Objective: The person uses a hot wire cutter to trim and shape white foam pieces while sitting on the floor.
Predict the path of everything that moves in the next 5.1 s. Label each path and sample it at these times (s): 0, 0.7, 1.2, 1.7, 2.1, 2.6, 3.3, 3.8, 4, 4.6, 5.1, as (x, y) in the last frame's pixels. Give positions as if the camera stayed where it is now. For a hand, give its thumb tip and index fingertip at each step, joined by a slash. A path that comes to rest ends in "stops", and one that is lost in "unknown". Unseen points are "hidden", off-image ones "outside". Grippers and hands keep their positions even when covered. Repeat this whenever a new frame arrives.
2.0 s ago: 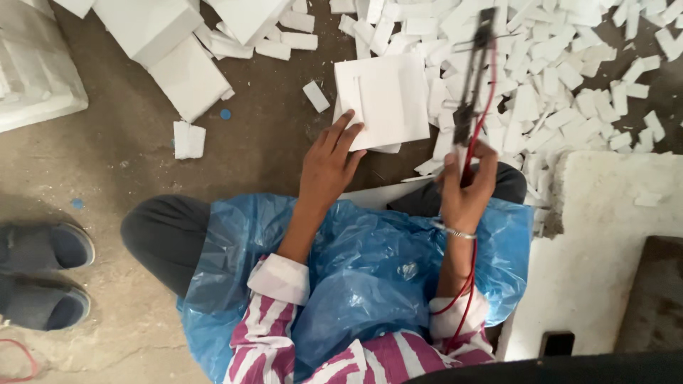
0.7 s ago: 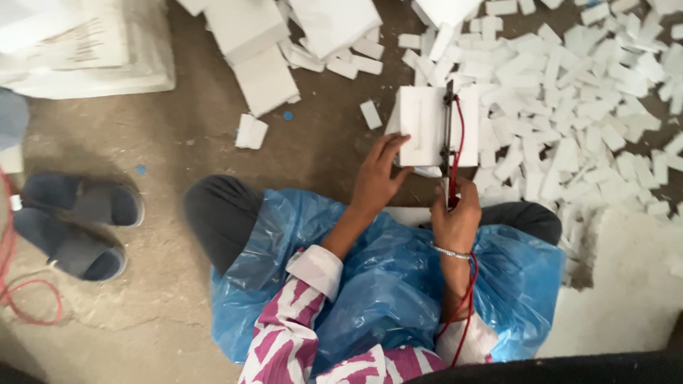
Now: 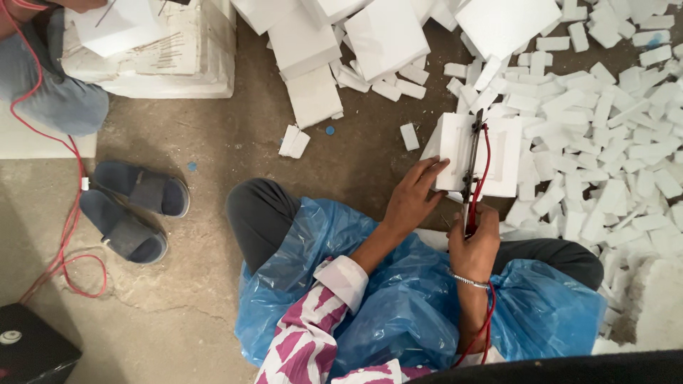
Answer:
hot wire cutter with red cable: (473, 165) (471, 162) (466, 163) (554, 142) (577, 160) (603, 160) (589, 160) (591, 172) (594, 174) (584, 173) (579, 185)
square white foam block: (479, 155) (484, 151) (485, 150) (481, 150) (492, 151) (390, 215) hidden hidden hidden hidden hidden
left hand: (444, 194)/(447, 160) (445, 192)/(451, 158) (444, 192)/(450, 160) (445, 190)/(447, 158) (457, 186)/(442, 155) (338, 205)/(348, 182) (283, 197)/(281, 184) (441, 180)/(444, 169) (443, 118)/(451, 88) outside (411, 91)/(476, 76)
right hand: (459, 214)/(471, 207) (456, 210)/(466, 204) (453, 212)/(465, 203) (519, 199)/(528, 196) (525, 176)/(556, 186) (549, 189)/(566, 192) (543, 197)/(552, 200) (545, 205)/(553, 205) (548, 208)/(555, 208) (544, 202)/(547, 205) (534, 211)/(541, 212)

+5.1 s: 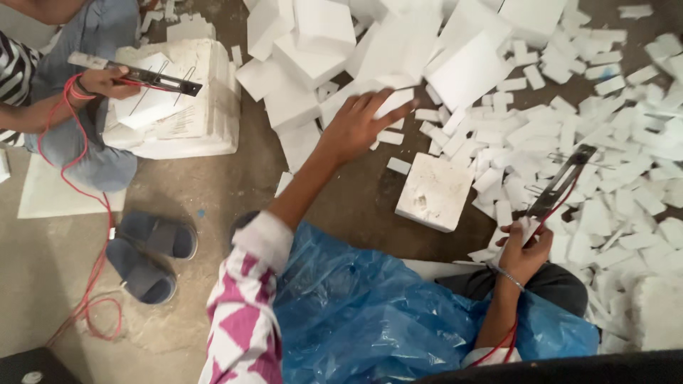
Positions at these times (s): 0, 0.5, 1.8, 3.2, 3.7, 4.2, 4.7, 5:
hot wire cutter with red cable: (557, 190) (529, 183) (515, 166) (513, 172) (490, 166) (471, 175) (518, 162) (535, 173)
square white foam block: (376, 100) (430, 180) (437, 168) stops
left hand: (369, 119)/(413, 101) (398, 166)/(386, 136) (415, 205)/(406, 166) (425, 210)/(402, 169) stops
right hand: (517, 219)/(527, 220) (486, 214)/(508, 212) (482, 202)/(495, 203) (480, 202)/(493, 201) (474, 221)/(486, 215) (461, 227)/(472, 221) (497, 217)/(512, 214) (512, 214)/(526, 215)

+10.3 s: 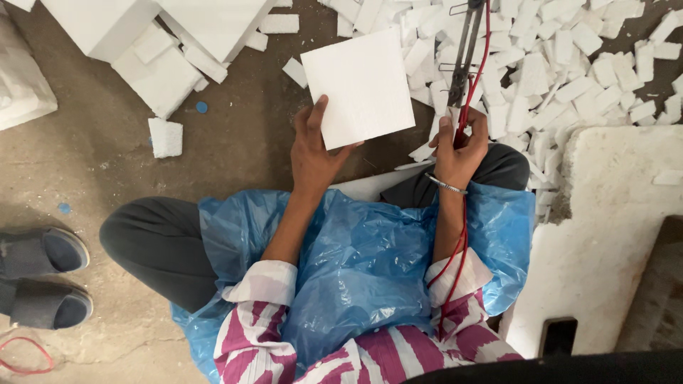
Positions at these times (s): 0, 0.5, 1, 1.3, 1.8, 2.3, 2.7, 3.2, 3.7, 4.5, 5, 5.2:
hot wire cutter with red cable: (463, 62) (463, 63) (463, 62) (460, 63) (464, 63) (461, 62) (462, 63) (463, 60) (480, 61) (458, 65) (468, 57) (459, 61)
right hand: (445, 117)/(456, 113) (445, 117)/(457, 113) (446, 116)/(457, 112) (444, 116)/(454, 113) (447, 116)/(457, 112) (443, 116)/(455, 112) (445, 117)/(455, 112) (445, 116)/(457, 111) (454, 113)/(467, 113) (442, 113)/(448, 116) (445, 111)/(439, 116) (447, 109)/(437, 128)

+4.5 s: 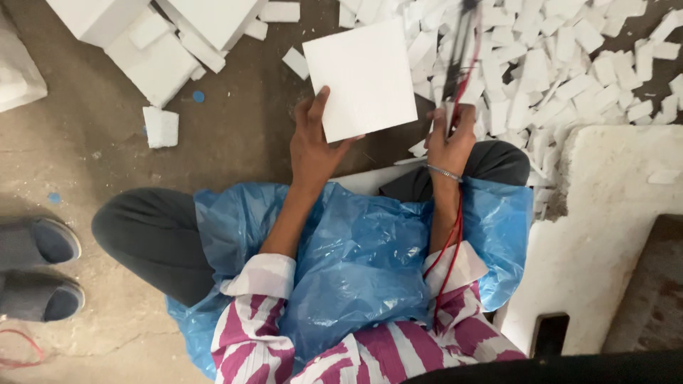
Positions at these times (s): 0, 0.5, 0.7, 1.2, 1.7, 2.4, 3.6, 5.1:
hot wire cutter with red cable: (456, 62) (465, 53) (457, 58) (493, 60) (431, 85) (412, 86) (383, 94) (505, 41)
left hand: (361, 135)/(323, 89) (362, 132)/(323, 87) (364, 133)/(325, 86) (365, 133)/(324, 86) (365, 135)/(331, 88) (366, 134)/(332, 88) (362, 133)/(327, 88) (324, 116)/(312, 78)
right hand: (439, 109)/(444, 113) (442, 107)/(436, 112) (444, 106)/(433, 125) (456, 117)/(456, 112) (423, 156)/(434, 147) (410, 154)/(419, 143) (388, 157)/(395, 145) (468, 106)/(484, 98)

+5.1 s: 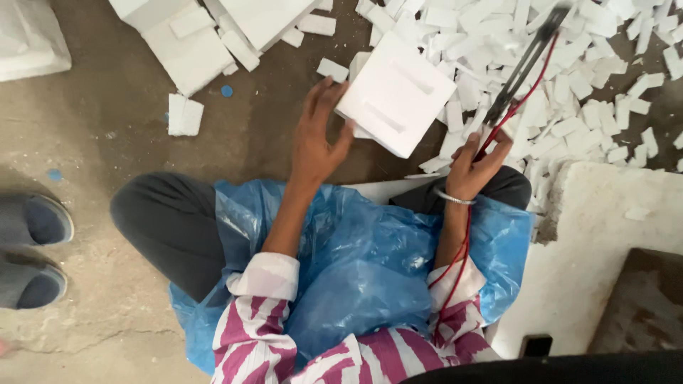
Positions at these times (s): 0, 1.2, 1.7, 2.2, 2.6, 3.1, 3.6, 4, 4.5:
hot wire cutter with red cable: (514, 80) (439, 97) (438, 95) (420, 102) (401, 104) (383, 106) (372, 108) (500, 74) (471, 77)
square white foam block: (396, 94) (394, 92) (392, 91) (390, 91) (389, 91) (388, 91) (387, 90) (389, 88) (375, 91)
left hand: (349, 125)/(346, 87) (374, 142)/(370, 109) (372, 141)/(368, 110) (375, 144)/(369, 108) (371, 145)/(362, 106) (366, 143)/(354, 102) (366, 144)/(354, 103) (370, 143)/(339, 94) (345, 126)/(329, 109)
right hand: (477, 133)/(492, 127) (440, 158)/(451, 146) (441, 157)/(451, 146) (421, 157)/(434, 145) (401, 161)/(414, 151) (384, 166)/(394, 154) (378, 167)/(387, 154) (459, 132)/(468, 130) (418, 132)/(448, 132)

